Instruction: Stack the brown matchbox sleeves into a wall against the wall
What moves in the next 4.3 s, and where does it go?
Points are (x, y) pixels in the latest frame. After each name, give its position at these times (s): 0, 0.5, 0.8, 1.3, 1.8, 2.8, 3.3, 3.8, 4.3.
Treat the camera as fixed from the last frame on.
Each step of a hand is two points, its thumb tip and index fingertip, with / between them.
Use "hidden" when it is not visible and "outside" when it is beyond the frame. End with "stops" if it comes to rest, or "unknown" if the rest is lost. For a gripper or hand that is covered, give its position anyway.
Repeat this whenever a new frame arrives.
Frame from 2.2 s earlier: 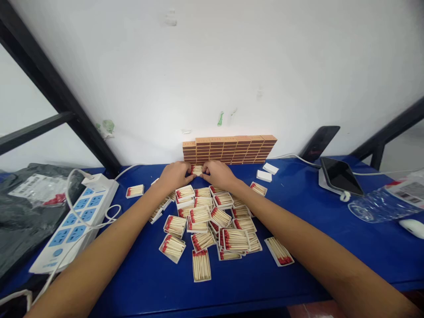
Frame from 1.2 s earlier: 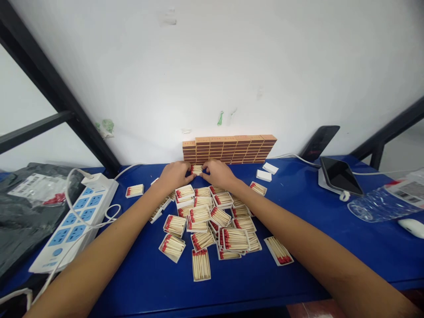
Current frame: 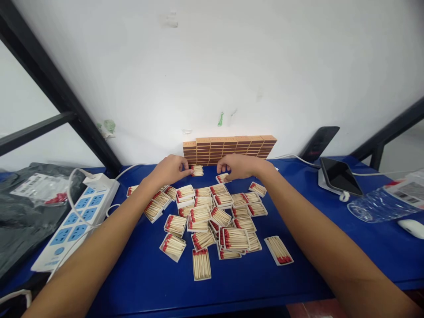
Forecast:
white matchbox tray: (223, 178) (213, 172) (212, 168) (210, 165) (211, 166) (212, 167) (212, 167) (217, 167) (216, 182)
right hand: (226, 181)/(219, 175) (215, 176)/(212, 172) (214, 170)/(212, 171) (214, 162)/(212, 162) (212, 167)/(209, 160) (216, 171)/(214, 165) (216, 173)/(215, 164) (221, 173)/(221, 165) (218, 185)/(218, 180)

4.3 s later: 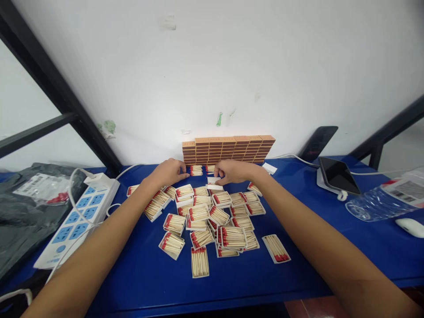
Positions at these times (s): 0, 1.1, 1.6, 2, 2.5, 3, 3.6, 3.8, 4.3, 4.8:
white matchbox tray: (215, 181) (212, 175) (212, 174) (240, 170) (252, 171) hidden hidden hidden hidden hidden
single red-tipped matchstick: (203, 183) (203, 183) (203, 183) (203, 183) (203, 182) (216, 181) (213, 183) (213, 183) (214, 185) hidden
right hand: (217, 184)/(217, 179) (215, 179)/(215, 174) (214, 180)/(214, 173) (242, 175)/(245, 170) (206, 177)/(199, 182) (218, 180)/(218, 180) (213, 186)/(215, 184) (213, 188)/(214, 186) (214, 189)/(216, 188) (217, 195)/(215, 188)

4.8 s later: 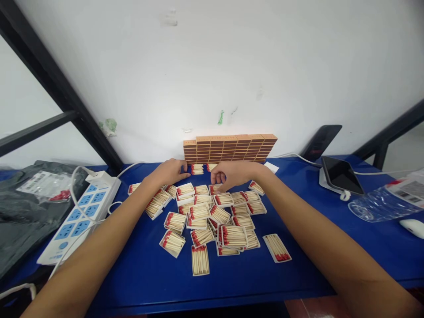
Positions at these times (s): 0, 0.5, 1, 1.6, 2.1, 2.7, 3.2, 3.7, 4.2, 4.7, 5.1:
white matchbox tray: (216, 189) (216, 189) (216, 189) (216, 189) (217, 189) (215, 176) (216, 178) (215, 174) (214, 169) stops
right hand: (218, 194)/(216, 187) (215, 190)/(216, 188) (216, 192)/(217, 191) (218, 196)/(216, 190) (216, 193)/(217, 188) (213, 178)/(215, 172) (214, 182)/(215, 177) (216, 182)/(212, 176) (213, 167)/(212, 162) (214, 176)/(212, 168) (215, 172)/(216, 166)

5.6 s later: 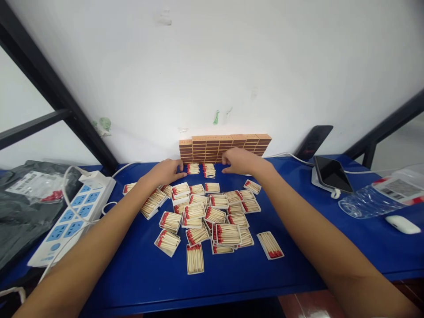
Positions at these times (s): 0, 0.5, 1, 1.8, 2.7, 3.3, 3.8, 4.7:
white matchbox tray: (212, 187) (212, 187) (212, 187) (211, 186) (211, 179) (210, 180) (210, 178) (210, 175)
right hand: (223, 172)/(225, 167) (209, 176)/(211, 171) (215, 180)/(212, 184) (212, 190)/(210, 186) (212, 183)/(209, 177) (213, 186)/(208, 180) (209, 183)/(207, 180) (211, 180)/(211, 173)

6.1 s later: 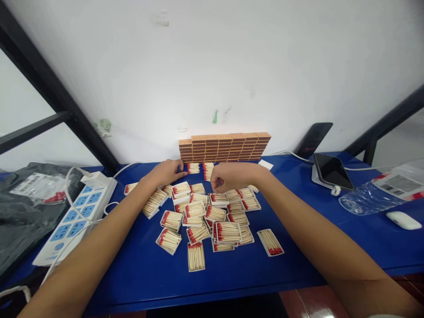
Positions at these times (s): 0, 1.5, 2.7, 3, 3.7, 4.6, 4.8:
white matchbox tray: hidden (212, 183) (212, 180) (211, 178) (225, 168) hidden hidden
right hand: (218, 192)/(221, 196) (214, 189)/(212, 186) (215, 185)/(213, 177) (216, 185)/(214, 178) (226, 173)/(225, 172) (216, 191)/(211, 180) (215, 188)/(211, 178)

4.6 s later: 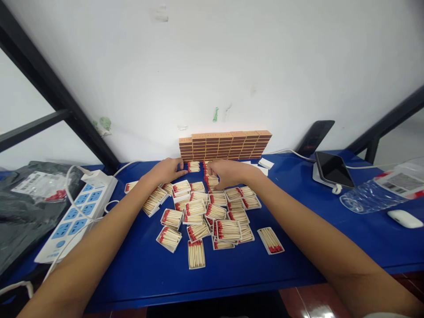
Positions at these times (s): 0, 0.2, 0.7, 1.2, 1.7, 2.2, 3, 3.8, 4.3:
white matchbox tray: (197, 186) (197, 186) (197, 186) (198, 184) (193, 176) (194, 170) (192, 169) (214, 162) (241, 160)
left hand: (187, 172)/(182, 171) (187, 172)/(182, 171) (187, 172)/(181, 171) (186, 173)/(181, 171) (182, 177)/(182, 175) (191, 177)/(187, 175) stops
right hand: (217, 189)/(212, 178) (216, 187)/(211, 177) (204, 190)/(201, 184) (201, 191)/(198, 184) (195, 181)/(194, 177) (195, 171)/(194, 169) (195, 175)/(192, 166) (215, 171)/(212, 169) (202, 190)/(197, 189)

